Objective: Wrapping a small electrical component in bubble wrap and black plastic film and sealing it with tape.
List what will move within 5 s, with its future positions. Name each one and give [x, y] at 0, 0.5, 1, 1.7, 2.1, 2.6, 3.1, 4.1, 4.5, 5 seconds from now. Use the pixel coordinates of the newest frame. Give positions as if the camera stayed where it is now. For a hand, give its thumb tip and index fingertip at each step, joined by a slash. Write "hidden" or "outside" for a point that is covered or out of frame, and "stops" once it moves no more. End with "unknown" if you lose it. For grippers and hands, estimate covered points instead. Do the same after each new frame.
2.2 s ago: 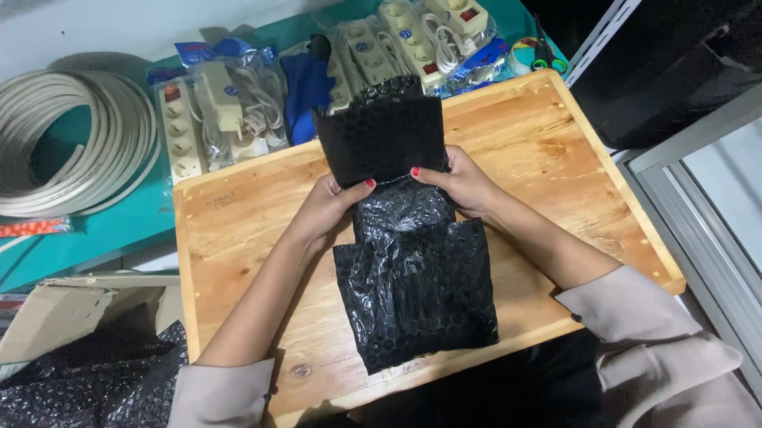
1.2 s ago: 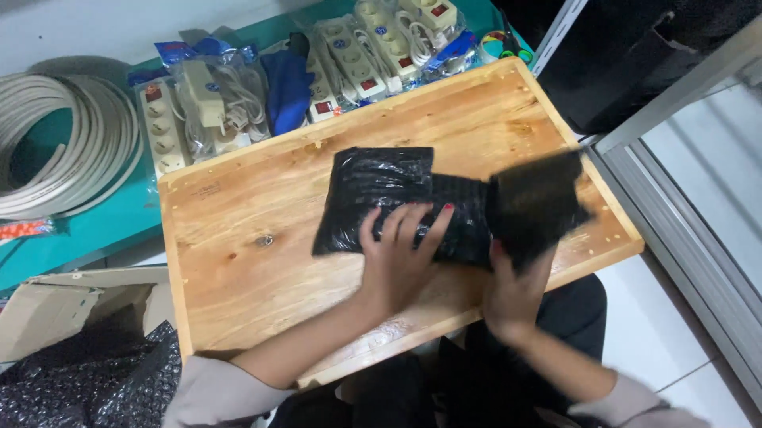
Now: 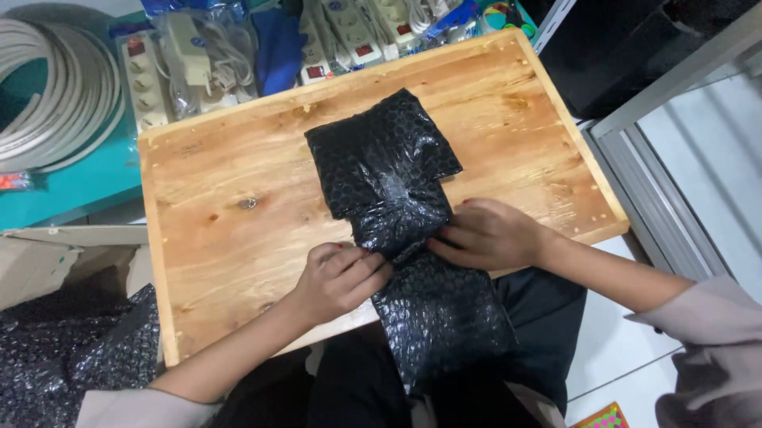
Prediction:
black bubble-wrap package: [405, 232] [393, 222] [385, 198] [390, 192] [373, 178] [373, 170] stops
left hand: [385, 271]/[386, 270] [363, 270]/[365, 269] [355, 255]/[360, 250] [359, 241]/[338, 252] [334, 233]/[328, 228] [357, 208]/[341, 200] [333, 183]/[332, 184] [341, 150]/[326, 152] [333, 148]/[325, 158] [330, 148]/[333, 156]
right hand: [439, 244]/[435, 240] [437, 261]/[417, 255] [424, 247]/[422, 232] [422, 304]/[423, 226] [392, 205]/[394, 187] [398, 211]/[396, 194] [397, 205]/[395, 160] [416, 168]/[395, 170] [416, 165]/[373, 156] [376, 165]/[379, 150]

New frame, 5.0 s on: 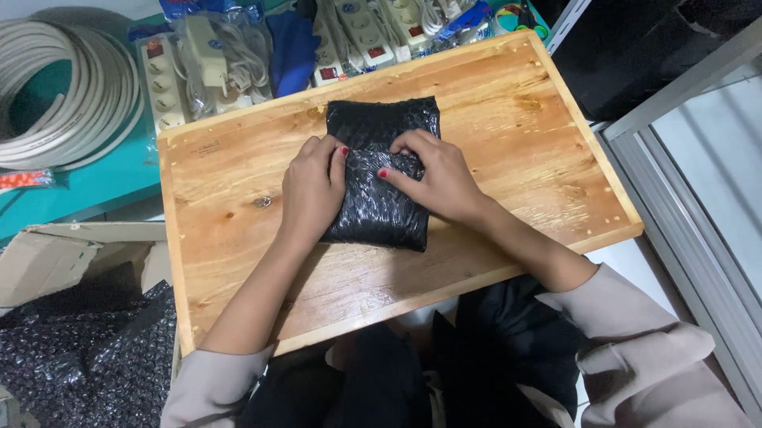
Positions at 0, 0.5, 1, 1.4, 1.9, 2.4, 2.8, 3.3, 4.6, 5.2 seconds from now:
left hand: [342, 149]/[345, 158] [350, 146]/[328, 145] [434, 229]/[397, 175] [438, 240]/[397, 172] [400, 257]/[382, 199] outside outside outside [369, 183]/[362, 152] [365, 166]/[355, 170]
right hand: [388, 166]/[391, 152] [388, 157]/[376, 142] [396, 159]/[378, 134] [359, 7]/[365, 26] outside outside outside outside outside [361, 158]/[382, 165]

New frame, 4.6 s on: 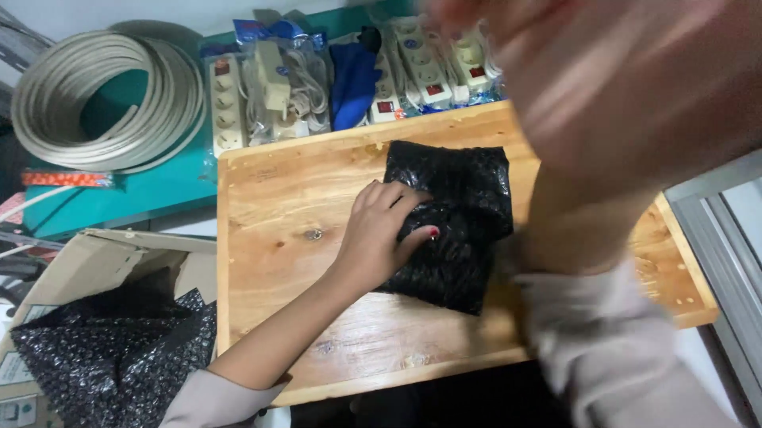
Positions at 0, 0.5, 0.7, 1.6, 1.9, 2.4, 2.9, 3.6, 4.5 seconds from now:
left hand: [433, 233]/[429, 200] [433, 216]/[420, 218] [431, 215]/[421, 215] [428, 204]/[424, 210] [424, 198]/[426, 206] [420, 201]/[424, 206] [421, 197]/[424, 211] [426, 197]/[423, 208] [473, 283]/[447, 238]
right hand: [394, 85]/[401, 116] [437, 214]/[453, 220] [440, 199]/[455, 208] [432, 209]/[453, 214] [434, 218]/[459, 209] [428, 224]/[456, 212] [432, 217]/[454, 211] [439, 206]/[446, 205] [441, 189]/[450, 182]

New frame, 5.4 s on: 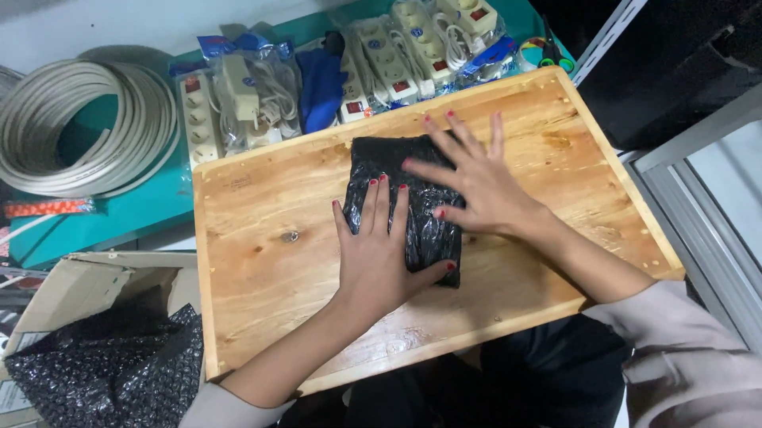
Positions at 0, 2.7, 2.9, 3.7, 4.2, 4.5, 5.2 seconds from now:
black bubble-wrap package: [405, 208] [366, 207] [388, 210] [386, 201] [373, 187] [379, 195] [389, 202]
clear tape piece: hidden hidden [166, 103] [394, 169] [337, 184] [349, 206] [363, 229]
left hand: [449, 270]/[404, 190] [348, 266]/[362, 223] [365, 257]/[384, 223] [338, 259]/[332, 202] [355, 234]/[325, 176] [363, 242]/[343, 191] [370, 256]/[359, 202]

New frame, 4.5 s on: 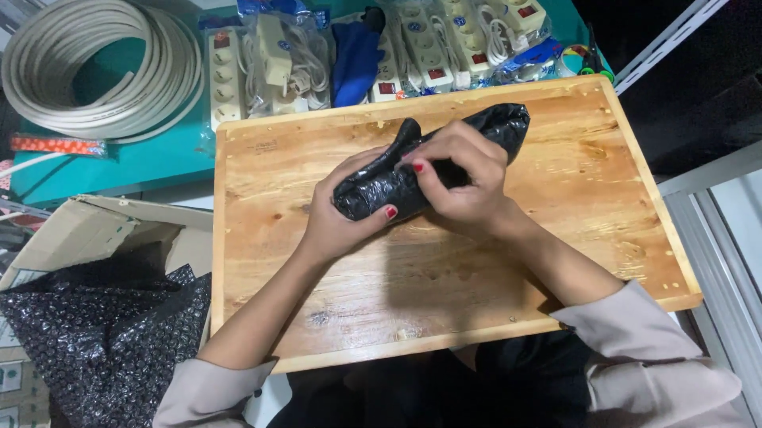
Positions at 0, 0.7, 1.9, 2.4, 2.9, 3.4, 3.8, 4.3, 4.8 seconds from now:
black bubble-wrap package: [429, 163] [440, 172] [448, 201] [450, 201] [455, 199] [457, 196] [446, 180] [429, 136] [458, 122]
clear tape piece: [400, 169] [410, 194] [451, 242] [449, 243] [460, 258] [466, 255] [452, 244] [440, 174] [434, 151]
left hand: [402, 211]/[388, 156] [408, 226]/[406, 168] [444, 268]/[449, 265] [451, 268]/[445, 259] [454, 262]/[461, 250] [453, 255]/[468, 244] [433, 243]/[458, 215] [419, 198]/[434, 147] [425, 181]/[427, 118]
right hand: [412, 158]/[411, 161] [418, 185]/[417, 196] [459, 240]/[463, 263] [455, 236]/[464, 261] [468, 260]/[462, 254] [476, 265]/[499, 252] [462, 257]/[486, 256] [450, 184]/[475, 189] [449, 147]/[484, 152]

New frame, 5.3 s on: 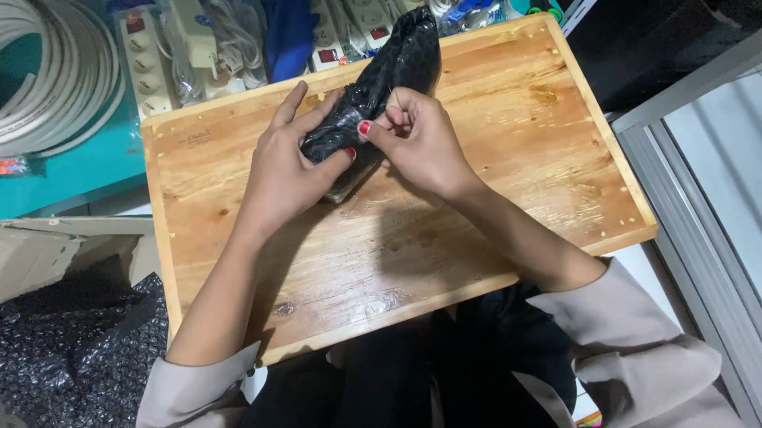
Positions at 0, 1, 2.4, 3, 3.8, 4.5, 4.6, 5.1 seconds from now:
black bubble-wrap package: [371, 105] [370, 110] [372, 115] [358, 118] [349, 123] [350, 125] [357, 120] [369, 114]
left hand: [346, 154]/[340, 96] [338, 161]/[335, 96] [367, 120]/[356, 53] [374, 109]/[389, 75] [405, 160]/[379, 90] [394, 164]/[383, 135] [396, 168]/[402, 130] [393, 175]/[401, 125]
right hand: [364, 124]/[400, 128] [353, 128]/[395, 141] [408, 83]/[400, 63] [423, 85]/[398, 75] [422, 68]/[399, 69] outside outside outside

